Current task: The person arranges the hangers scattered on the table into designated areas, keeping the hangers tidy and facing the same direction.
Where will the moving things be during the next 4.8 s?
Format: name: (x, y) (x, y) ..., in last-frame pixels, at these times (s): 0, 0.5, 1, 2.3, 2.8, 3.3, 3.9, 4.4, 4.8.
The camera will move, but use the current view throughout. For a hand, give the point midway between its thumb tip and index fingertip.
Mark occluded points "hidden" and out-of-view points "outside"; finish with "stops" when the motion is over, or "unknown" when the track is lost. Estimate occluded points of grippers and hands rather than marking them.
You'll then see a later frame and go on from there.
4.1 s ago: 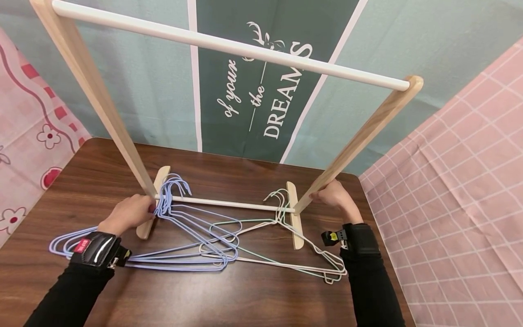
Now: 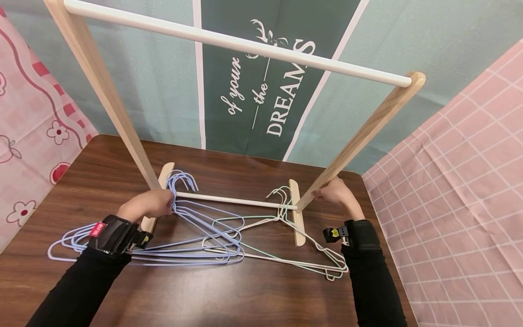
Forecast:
blue wire hanger: hidden hidden (169, 228) (169, 220) (177, 206) (181, 189) (179, 174) (183, 151) (185, 141)

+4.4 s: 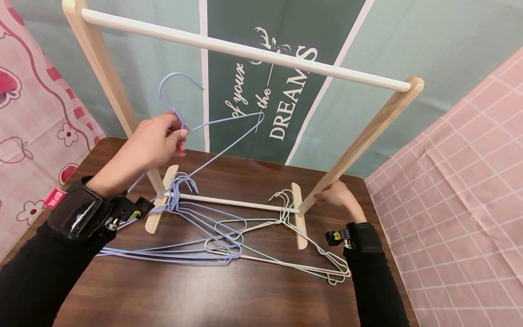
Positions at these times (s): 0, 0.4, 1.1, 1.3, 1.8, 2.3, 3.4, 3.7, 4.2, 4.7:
blue wire hanger: (188, 153) (190, 142) (202, 121) (204, 119) (208, 125) (207, 130) (204, 133) (204, 133) (201, 135) (200, 138)
left hand: (189, 134) (191, 123) (201, 97) (204, 95) (209, 103) (209, 107) (211, 108) (211, 109) (207, 110) (204, 113)

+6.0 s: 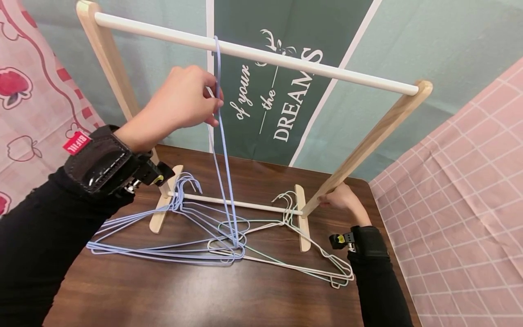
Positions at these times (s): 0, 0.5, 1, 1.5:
blue wire hanger: (220, 134) (228, 136) (240, 139) (243, 137)
left hand: (222, 103) (235, 104) (247, 107) (252, 107)

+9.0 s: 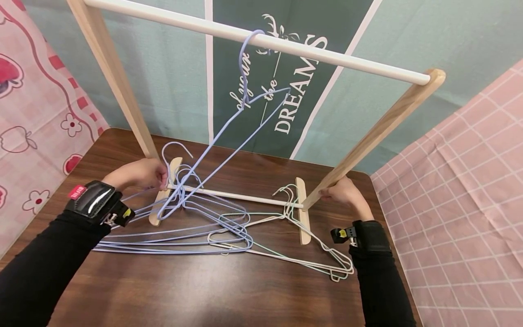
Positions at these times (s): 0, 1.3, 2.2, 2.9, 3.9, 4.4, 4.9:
blue wire hanger: (165, 206) (166, 190) (166, 191) (167, 194) (169, 196) (168, 194) (172, 197)
left hand: (162, 188) (160, 176) (168, 173) (170, 172) (170, 177) (172, 175) (175, 179)

